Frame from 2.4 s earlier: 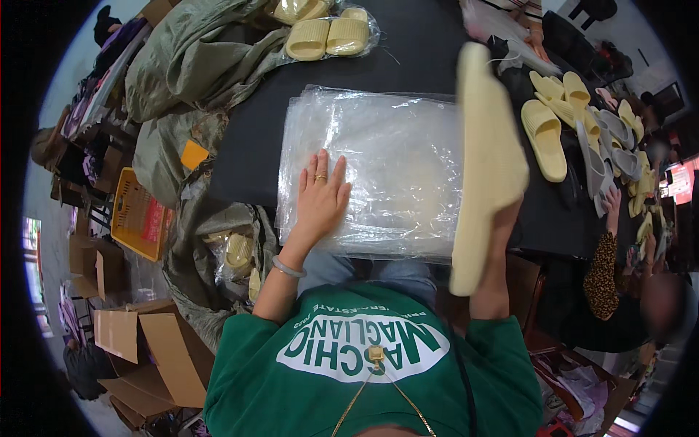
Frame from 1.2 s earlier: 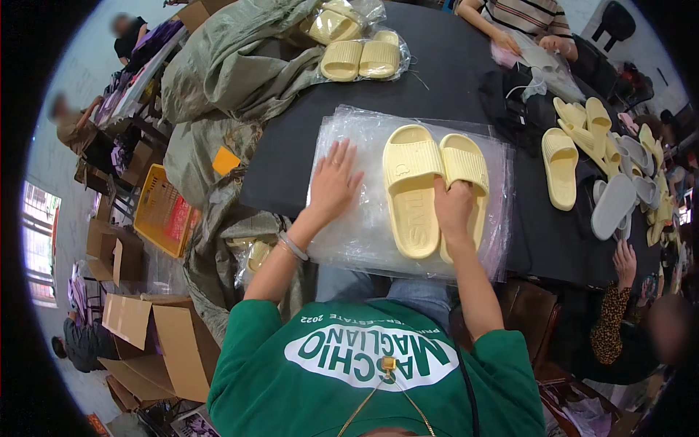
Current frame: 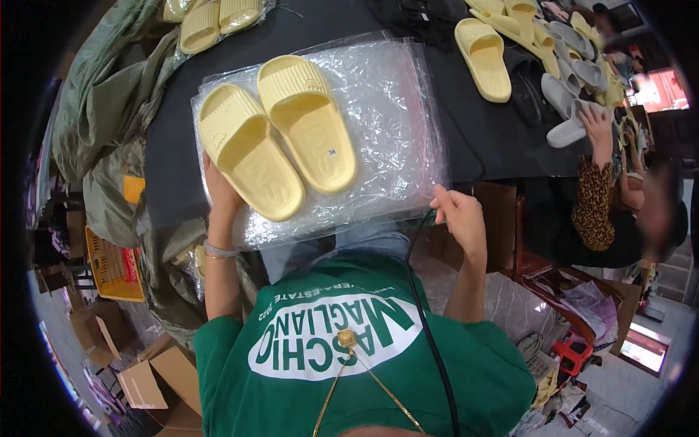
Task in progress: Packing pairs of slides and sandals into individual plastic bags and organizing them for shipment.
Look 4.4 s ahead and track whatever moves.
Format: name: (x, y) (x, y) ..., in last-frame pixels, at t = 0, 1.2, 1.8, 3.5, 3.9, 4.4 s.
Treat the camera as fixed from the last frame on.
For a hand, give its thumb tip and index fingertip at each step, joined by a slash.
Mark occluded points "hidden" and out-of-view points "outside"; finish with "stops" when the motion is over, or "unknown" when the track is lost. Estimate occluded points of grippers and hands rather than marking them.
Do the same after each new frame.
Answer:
pair of yellow slides: (278, 137) (278, 137) (288, 133) (547, 73) stops
left hand: (248, 158)/(241, 140) (252, 156)/(244, 135) (247, 153)/(237, 130) (250, 142)/(236, 118) (236, 148)/(226, 128) (172, 281)/(171, 279)
right hand: (437, 192)/(436, 205) (337, 166)/(346, 138) (283, 128)/(297, 110) (263, 112)/(261, 110) (273, 109)/(271, 109) (269, 108)/(268, 107)

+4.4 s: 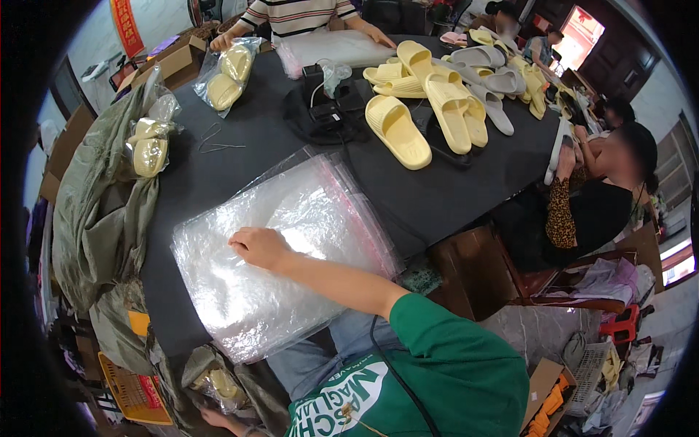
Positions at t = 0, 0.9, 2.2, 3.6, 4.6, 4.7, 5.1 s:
pair of yellow slides: (222, 386) (222, 386) (156, 402) (252, 209) (259, 242) (261, 238) (278, 229)
clear plastic bag: (221, 392) (221, 392) (169, 410) (280, 215) (276, 243) (275, 243) (268, 262)
left hand: (197, 393)/(196, 392) (266, 397)/(260, 395) (160, 428)/(147, 420) (179, 221)/(178, 223) (218, 301)/(221, 306) (218, 298)/(220, 304) (222, 326)/(215, 327)
right hand: (242, 239)/(242, 238) (248, 236)/(247, 235) (245, 237)/(243, 233) (331, 229)/(322, 223) (267, 246)/(250, 222) (251, 245)/(237, 221) (265, 232)/(255, 228)

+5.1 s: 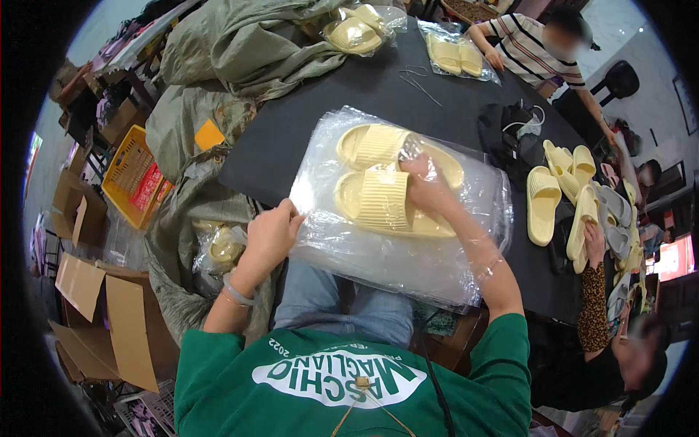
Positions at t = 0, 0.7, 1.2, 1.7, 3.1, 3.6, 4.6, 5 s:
pair of yellow slides: (395, 181) (442, 201) (573, 194) (351, 203) (459, 194) (404, 224) (578, 233) (578, 233)
clear plastic bag: (402, 199) (407, 202) (404, 202) (419, 206) (419, 206) (419, 206) (419, 206) hidden
stack of clear plastic bags: (395, 216) (395, 216) (395, 216) (395, 216) (395, 216) (395, 216) (395, 216) (419, 213)
left hand: (301, 208)/(293, 204) (352, 196)/(339, 164) (365, 219)/(349, 168) (332, 206)/(333, 183) (344, 193)/(341, 166) (345, 194)/(341, 166) (319, 210)/(316, 189) (290, 227)/(275, 235)
right hand: (404, 176)/(399, 165) (453, 201)/(445, 190) (583, 202)/(586, 186) (353, 193)/(357, 186) (470, 177)/(476, 179) (417, 224)/(418, 214) (496, 279)/(494, 277) (468, 296)/(468, 294)

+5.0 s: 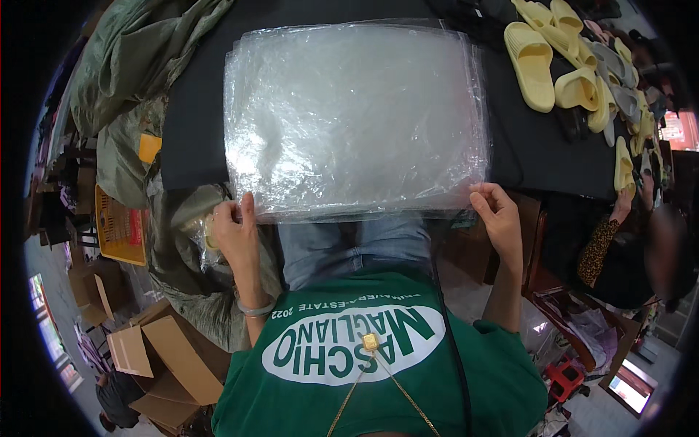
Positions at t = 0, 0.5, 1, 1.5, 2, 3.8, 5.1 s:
stack of clear plastic bags: (356, 122) (358, 122) (350, 120) (351, 126) (346, 144) (340, 61) (315, 101)
left hand: (243, 196)/(236, 210) (238, 196)/(229, 202) (244, 155)/(220, 153) (263, 161)/(231, 164) (238, 166)/(247, 166) (194, 65)/(192, 67) (327, 163)/(313, 161)
right hand: (474, 195)/(473, 191) (479, 201)/(485, 190) (467, 154)/(483, 136) (461, 147)/(482, 129) (459, 146)/(482, 124) (474, 60)/(465, 58) (290, 13)/(297, 2)

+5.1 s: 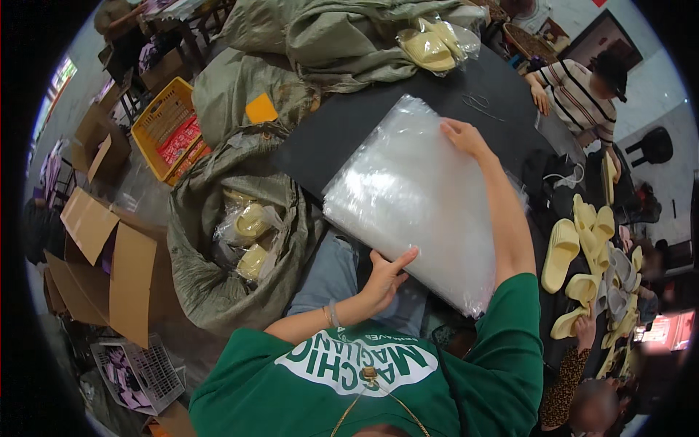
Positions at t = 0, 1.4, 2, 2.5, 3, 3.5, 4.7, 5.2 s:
pair of yellow slides: (250, 222) (250, 222) (250, 222) (250, 222) (250, 222) (256, 222) (440, 194) (435, 192)
clear plastic bag: (242, 226) (242, 226) (242, 226) (242, 226) (242, 226) (254, 226) (454, 203) (454, 205)
stack of clear plastic bags: (417, 202) (425, 217) (430, 213) (424, 215) (433, 221) stops
left hand: (411, 252)/(391, 241) (402, 249)/(401, 243) (409, 246)/(403, 238) (418, 247)/(402, 245) (273, 226)/(260, 224) (241, 226)/(248, 233) (384, 161)/(380, 153) (359, 164)/(363, 161)
right hand: (441, 126)/(447, 119) (443, 144)/(456, 150) (447, 145)/(459, 151) (445, 147)/(456, 138) (441, 186)/(441, 175) (436, 189)/(436, 176) (517, 219)/(490, 202) (489, 243)/(502, 228)

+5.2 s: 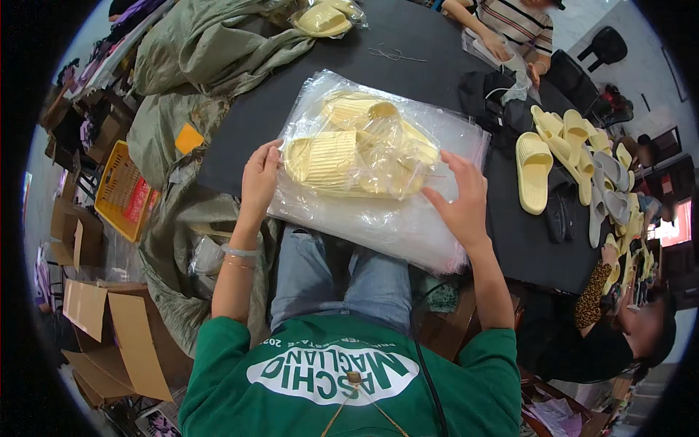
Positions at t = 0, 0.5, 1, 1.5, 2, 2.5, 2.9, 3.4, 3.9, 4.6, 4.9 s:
pair of yellow slides: (358, 147) (368, 158) (368, 158) (368, 158) (368, 158) (369, 136) (369, 144) (390, 157) (485, 191) (488, 168) (496, 207)
clear plastic bag: (366, 150) (377, 165) (382, 164) (378, 166) (378, 166) (365, 153) (362, 156) (367, 161) (363, 165) (354, 161) (354, 161)
left hand: (274, 149)/(281, 145) (283, 154)/(281, 152) (285, 157)/(283, 153) (288, 161)/(284, 156) (288, 161)/(284, 156) (283, 170)/(271, 154) (318, 162)/(309, 133) (325, 161)/(316, 139) (347, 198)/(315, 141) (358, 186)/(354, 151) (361, 207)/(354, 156)
right hand: (435, 181)/(444, 158) (511, 171)/(508, 166) (436, 227)/(442, 197) (466, 229)/(463, 223) (425, 184)/(422, 166) (376, 148)/(371, 134) (367, 145)/(361, 130) (393, 161)/(391, 150) (492, 188)/(490, 174) (493, 253)/(493, 238) (478, 244)/(478, 228)

